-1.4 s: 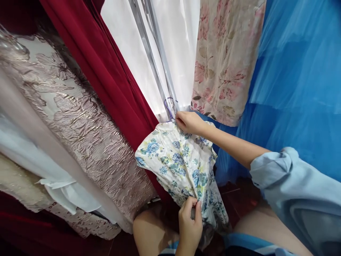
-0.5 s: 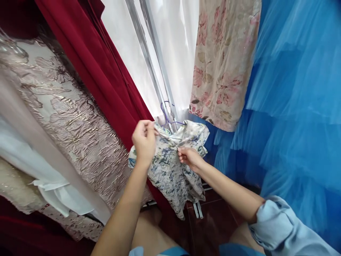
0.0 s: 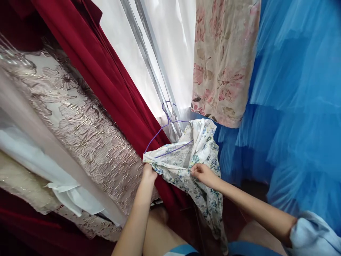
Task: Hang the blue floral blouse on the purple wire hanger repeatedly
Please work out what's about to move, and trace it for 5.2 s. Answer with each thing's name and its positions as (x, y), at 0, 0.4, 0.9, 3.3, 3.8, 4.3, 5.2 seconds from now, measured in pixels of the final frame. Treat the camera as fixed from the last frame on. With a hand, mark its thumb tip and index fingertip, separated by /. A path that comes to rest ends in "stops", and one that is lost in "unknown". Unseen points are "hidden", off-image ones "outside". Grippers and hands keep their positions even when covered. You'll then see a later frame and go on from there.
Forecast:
blue floral blouse: (194, 162) (209, 193) (208, 194) (167, 184) (178, 180) (184, 177) (188, 168)
left hand: (154, 154)/(154, 151) (184, 163)/(184, 167) (193, 195)/(192, 195) unknown
right hand: (192, 173)/(191, 171) (185, 185)/(184, 181) (206, 155)/(205, 156) (177, 201)/(171, 175) (215, 188)/(207, 184) (196, 194)/(199, 203) (192, 158)/(193, 166)

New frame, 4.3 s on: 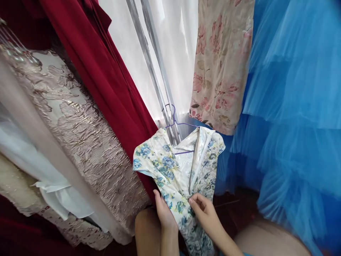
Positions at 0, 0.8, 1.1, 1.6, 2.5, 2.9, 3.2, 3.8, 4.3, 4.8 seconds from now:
blue floral blouse: (180, 181) (184, 172) (183, 169) (188, 171) (200, 167) (204, 178) (202, 181) (214, 208) (199, 194) (179, 177)
right hand: (191, 198)/(193, 209) (189, 163)/(190, 171) (178, 136)/(180, 145) (183, 135)/(186, 142) (193, 181)/(191, 177) (193, 162)/(188, 160) (197, 170)/(192, 170) (202, 211)/(204, 210) (207, 157)/(207, 158) (196, 149)/(196, 150)

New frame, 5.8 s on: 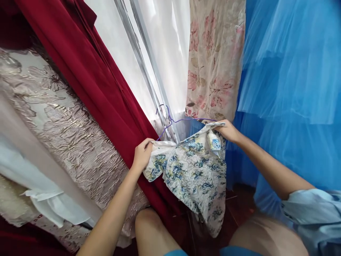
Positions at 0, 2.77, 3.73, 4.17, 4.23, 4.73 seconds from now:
blue floral blouse: (194, 171) (165, 184) (177, 176) (173, 172) (173, 171) (175, 174)
left hand: (152, 144)/(156, 143) (175, 196)/(176, 188) (193, 214)/(195, 217) (192, 216)/(195, 218) (187, 205)/(189, 202) (171, 140)/(172, 143)
right hand: (212, 126)/(214, 131) (182, 196)/(182, 203) (179, 152)/(180, 155) (175, 137)/(176, 140) (177, 138)/(178, 141) (176, 143)/(178, 148)

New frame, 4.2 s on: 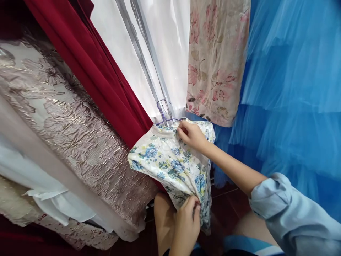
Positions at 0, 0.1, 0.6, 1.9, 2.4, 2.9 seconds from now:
blue floral blouse: (178, 165) (178, 164) (181, 167) (200, 191) (219, 202) (178, 168)
left hand: (198, 206)/(201, 208) (193, 196)/(194, 194) (176, 134)/(176, 137) (193, 165)/(196, 158) (201, 216)/(201, 201) (126, 165)/(131, 164)
right hand: (179, 131)/(180, 134) (181, 132)/(183, 135) (180, 137)/(182, 142) (198, 177)/(192, 174) (205, 158)/(210, 161) (192, 139)/(190, 140)

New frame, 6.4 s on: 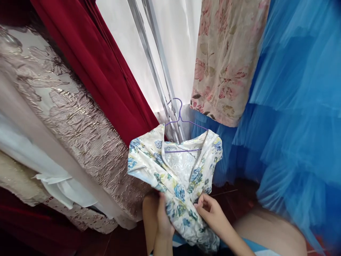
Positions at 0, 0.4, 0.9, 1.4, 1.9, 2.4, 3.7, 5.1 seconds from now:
blue floral blouse: (178, 183) (185, 176) (179, 177) (190, 168) (190, 168) (185, 162) (195, 161) (182, 170)
right hand: (194, 204)/(200, 209) (195, 197)/(198, 202) (194, 191)/(197, 206) (195, 199)/(200, 214) (190, 153)/(190, 162) (186, 126)/(184, 132) (195, 174)/(198, 179) (203, 136)/(202, 136)

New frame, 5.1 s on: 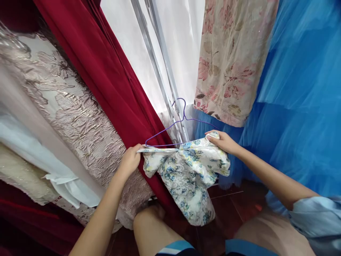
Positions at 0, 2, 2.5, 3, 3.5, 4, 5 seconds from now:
blue floral blouse: (186, 172) (131, 192) (174, 182) (173, 174) (173, 171) (183, 162) (187, 169)
purple wire hanger: (184, 132) hidden hidden (176, 131) stops
right hand: (208, 137)/(206, 137) (176, 191)/(168, 163) (196, 175)/(196, 174) (194, 177)/(194, 175) (192, 188)/(197, 193) (194, 191)/(198, 200) (181, 140)/(184, 144)

